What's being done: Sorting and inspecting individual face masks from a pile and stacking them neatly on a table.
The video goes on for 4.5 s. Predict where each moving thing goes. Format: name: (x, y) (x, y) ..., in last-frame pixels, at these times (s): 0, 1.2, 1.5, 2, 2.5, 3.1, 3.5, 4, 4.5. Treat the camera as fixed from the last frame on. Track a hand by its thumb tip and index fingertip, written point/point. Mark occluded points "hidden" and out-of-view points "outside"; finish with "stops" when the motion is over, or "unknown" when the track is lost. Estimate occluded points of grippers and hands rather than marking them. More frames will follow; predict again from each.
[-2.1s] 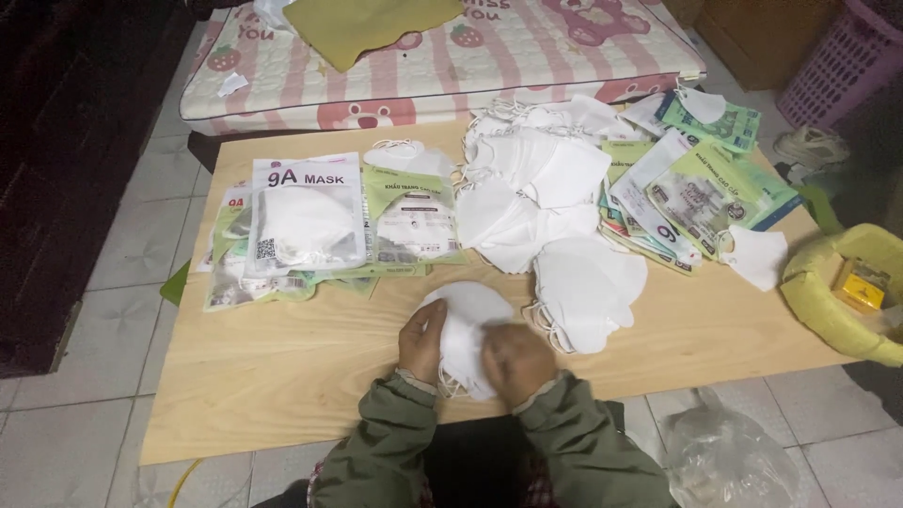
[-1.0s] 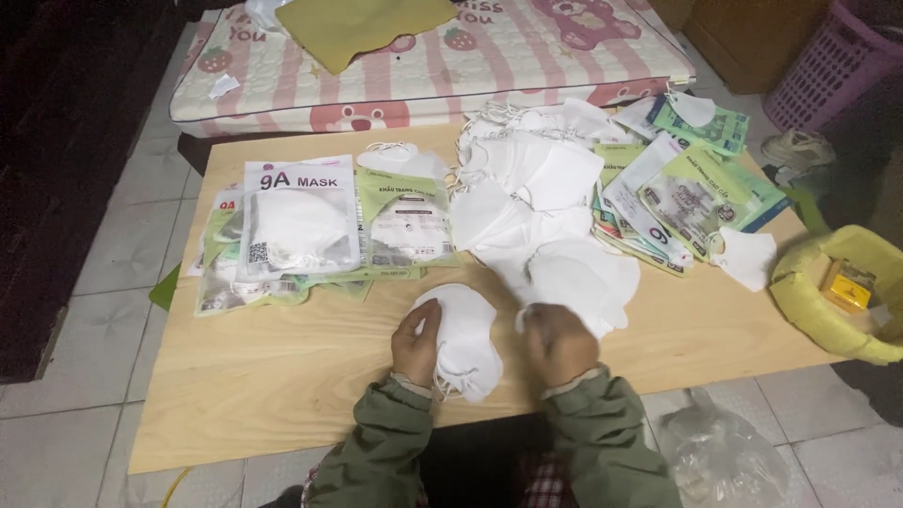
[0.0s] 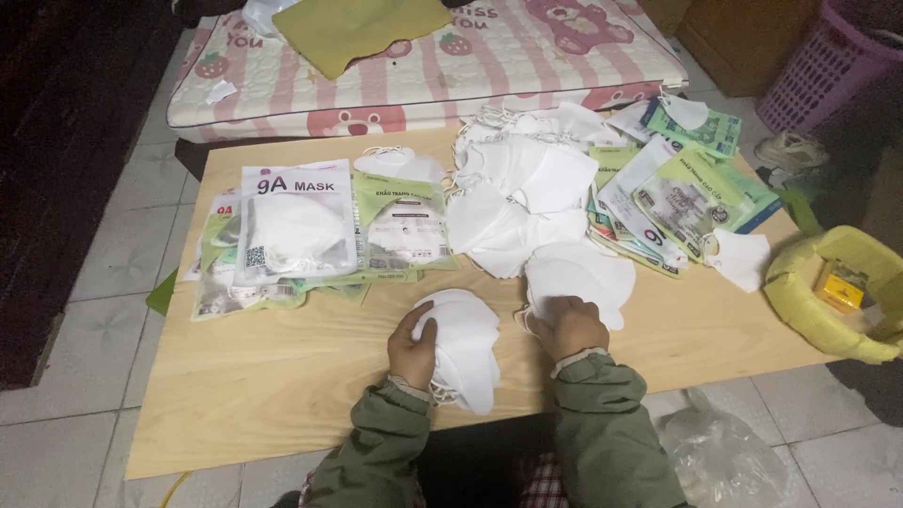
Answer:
white face mask: (571, 282) (463, 339) (462, 341) (462, 342) hidden hidden hidden hidden hidden
white face mask: hidden (579, 284) (571, 282) (506, 290) (465, 345) (464, 345) hidden hidden hidden
white face mask: hidden hidden hidden hidden (579, 288) (572, 277) (456, 339) stops
right hand: (537, 323)/(553, 305) (507, 321)/(515, 306) (532, 319)/(540, 298) (515, 328)/(514, 304) (495, 314)/(502, 302) (546, 309)/(549, 282) (480, 337)/(468, 312) (516, 302)/(517, 286) (575, 296)/(578, 288)

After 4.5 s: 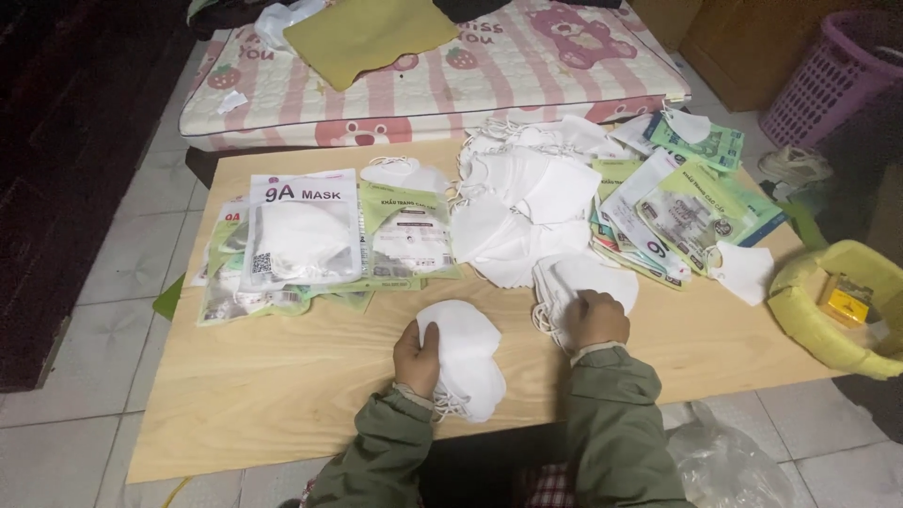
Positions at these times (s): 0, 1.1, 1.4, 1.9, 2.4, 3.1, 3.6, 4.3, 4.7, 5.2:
white face mask: (587, 286) (466, 346) (468, 349) (469, 352) hidden hidden hidden hidden hidden hidden
white face mask: hidden (589, 283) (586, 283) (538, 285) (467, 352) (469, 355) hidden hidden hidden hidden
white face mask: hidden hidden hidden hidden (586, 290) (584, 284) (461, 339) (464, 351) (462, 347) hidden
white face mask: hidden hidden hidden hidden hidden hidden (581, 289) (583, 283) (563, 285) (458, 332)
right hand: (578, 304)/(580, 296) (546, 301)/(546, 280) (567, 310)/(572, 294) (545, 307)/(547, 296) (494, 322)/(495, 309) (576, 306)/(577, 293) (477, 350)/(476, 338) (558, 310)/(565, 296) (579, 292)/(582, 287) (478, 348)/(476, 337)

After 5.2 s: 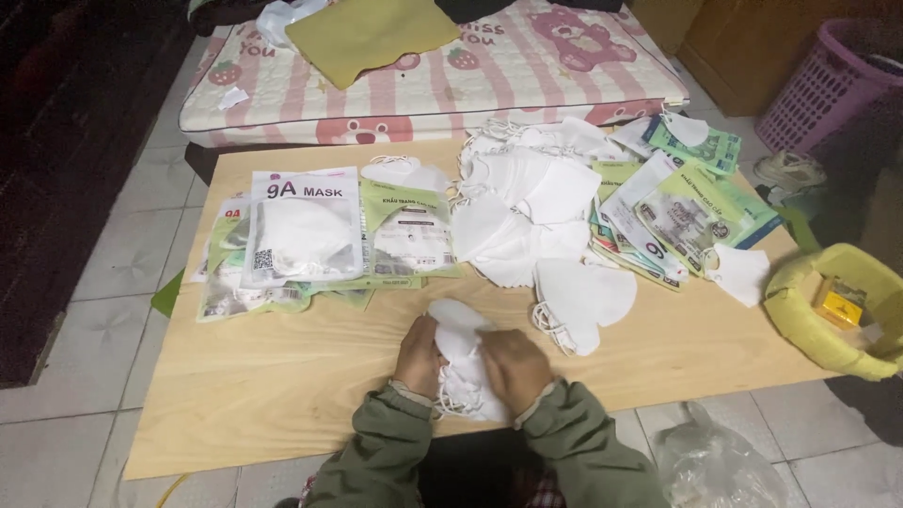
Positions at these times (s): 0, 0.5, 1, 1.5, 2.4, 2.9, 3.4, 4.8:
white face mask: (463, 334) (470, 347) (469, 355) (468, 372) (495, 346) (468, 361) (471, 364) hidden
white face mask: hidden hidden hidden hidden (588, 295) (588, 295) (581, 292) (468, 356)
left hand: (429, 315)/(443, 310) (431, 315)/(443, 308) (429, 309)/(426, 318) (426, 310)/(424, 320) (424, 313)/(433, 314) (449, 333)/(430, 302) (448, 335)/(455, 324) (438, 327)/(435, 325)
right hand: (482, 351)/(480, 340) (482, 333)/(497, 304) (488, 323)/(490, 311) (478, 343)/(497, 308) (527, 315)/(529, 311) (532, 311)/(537, 299) (566, 314)/(573, 301) (555, 321)/(559, 299)

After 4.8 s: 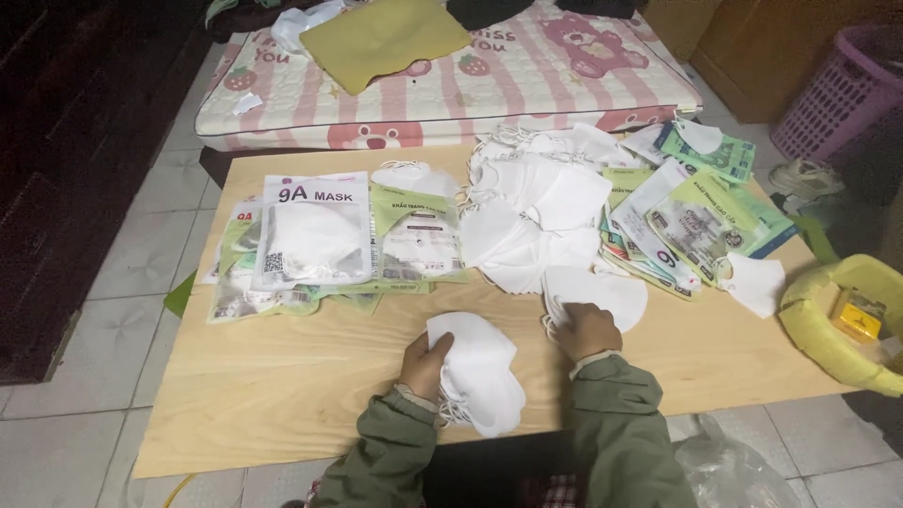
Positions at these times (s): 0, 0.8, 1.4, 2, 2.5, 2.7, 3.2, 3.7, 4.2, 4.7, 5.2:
white face mask: (590, 295) (547, 286) (472, 362) (485, 363) (478, 358) hidden hidden hidden hidden hidden hidden
white face mask: hidden hidden (592, 303) (590, 297) (555, 303) (482, 353) (479, 354) (478, 353) (477, 354) (476, 356) hidden
white face mask: hidden hidden hidden hidden hidden (512, 308) (515, 311) (515, 311) (530, 326) (550, 318) (484, 357)
left hand: (446, 331)/(442, 329) (451, 342)/(430, 302) (448, 338)/(452, 335) (457, 334)/(455, 326) (450, 331)/(438, 316) (446, 324)/(438, 316) (445, 326)/(442, 317) (443, 325)/(440, 316) (442, 328)/(446, 318) (442, 328)/(446, 319) (441, 310)/(433, 320)
right hand: (563, 328)/(567, 306) (559, 317)/(561, 301) (472, 370)/(468, 351) (566, 335)/(566, 311) (565, 318)/(560, 306) (506, 349)/(502, 337) (516, 321)/(525, 305) (529, 337)/(539, 314) (536, 333)/(563, 302) (571, 305)/(582, 291) (513, 328)/(516, 316)

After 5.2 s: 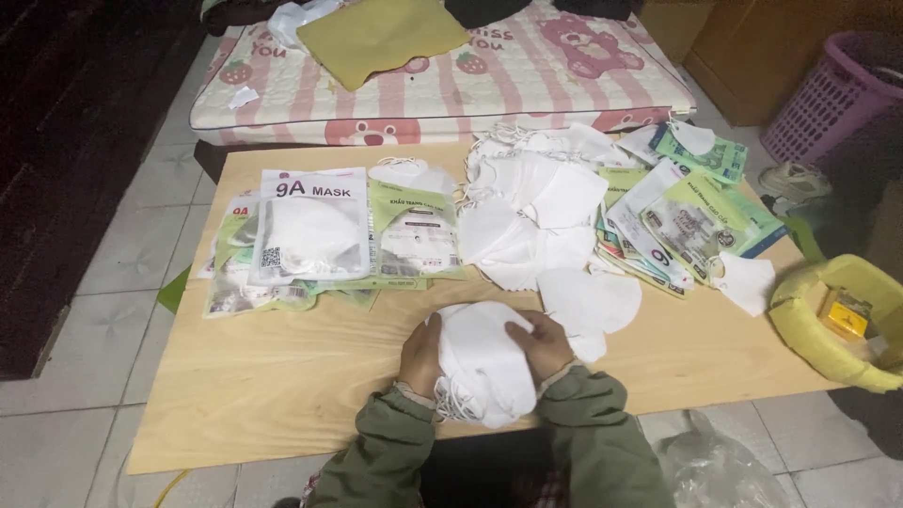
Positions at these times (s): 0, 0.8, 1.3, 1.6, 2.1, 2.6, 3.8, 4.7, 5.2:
white face mask: (490, 353) (480, 350) (471, 363) (463, 376) (469, 379) hidden hidden hidden hidden
white face mask: (581, 303) (571, 295) (567, 297) (564, 299) (557, 291) (474, 351) hidden hidden hidden
white face mask: hidden hidden hidden hidden hidden hidden (568, 319) (500, 327) (481, 338)
left hand: (441, 306)/(431, 316) (452, 336)/(459, 322) (447, 335)/(456, 323) (444, 331)/(453, 320) (449, 313)/(452, 314) (452, 325)/(449, 320) (445, 324)/(446, 311) (451, 328)/(459, 320) (451, 329)/(453, 320)
right hand: (512, 326)/(514, 314) (578, 306)/(606, 281) (575, 301)/(589, 285) (572, 299)/(601, 276) (582, 259)/(586, 249) (529, 291)/(526, 291) (587, 315)/(597, 301) (531, 308)/(528, 300) (561, 303)/(572, 293)

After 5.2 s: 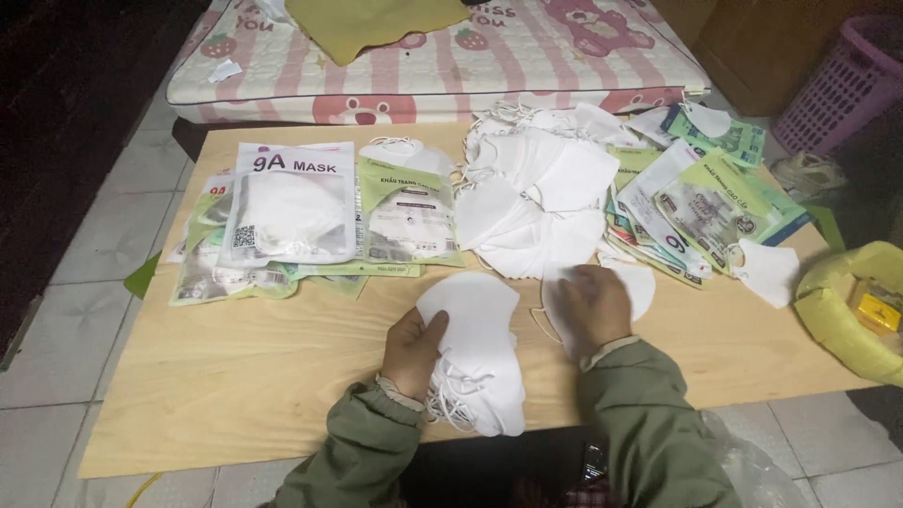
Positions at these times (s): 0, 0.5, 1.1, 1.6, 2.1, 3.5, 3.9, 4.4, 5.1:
stack of white face masks: (474, 363) (470, 364) (476, 374) (474, 370) (471, 375) (589, 283) (592, 296) (566, 297) (595, 303)
white face mask: (564, 308) (569, 304) (486, 322) (408, 295) (411, 296) (450, 332) hidden hidden hidden
white face mask: hidden hidden hidden hidden hidden hidden (476, 317) (448, 321) (456, 326)
white face mask: hidden hidden hidden hidden hidden hidden hidden (587, 280) (524, 273)
left hand: (438, 315)/(441, 306) (440, 324)/(445, 304) (452, 312)/(444, 310) (376, 289)/(372, 288) (379, 301)/(380, 280) (424, 311)/(432, 296) (435, 308)/(436, 295) (419, 307)/(390, 272) (423, 300)/(423, 287)
right hand: (557, 285)/(570, 274) (589, 297)/(605, 284) (505, 302)/(507, 286) (478, 316)/(503, 289) (478, 354)/(503, 287) (623, 257)/(622, 241) (495, 309)/(492, 307) (598, 269)/(606, 253) (548, 306)/(543, 277)

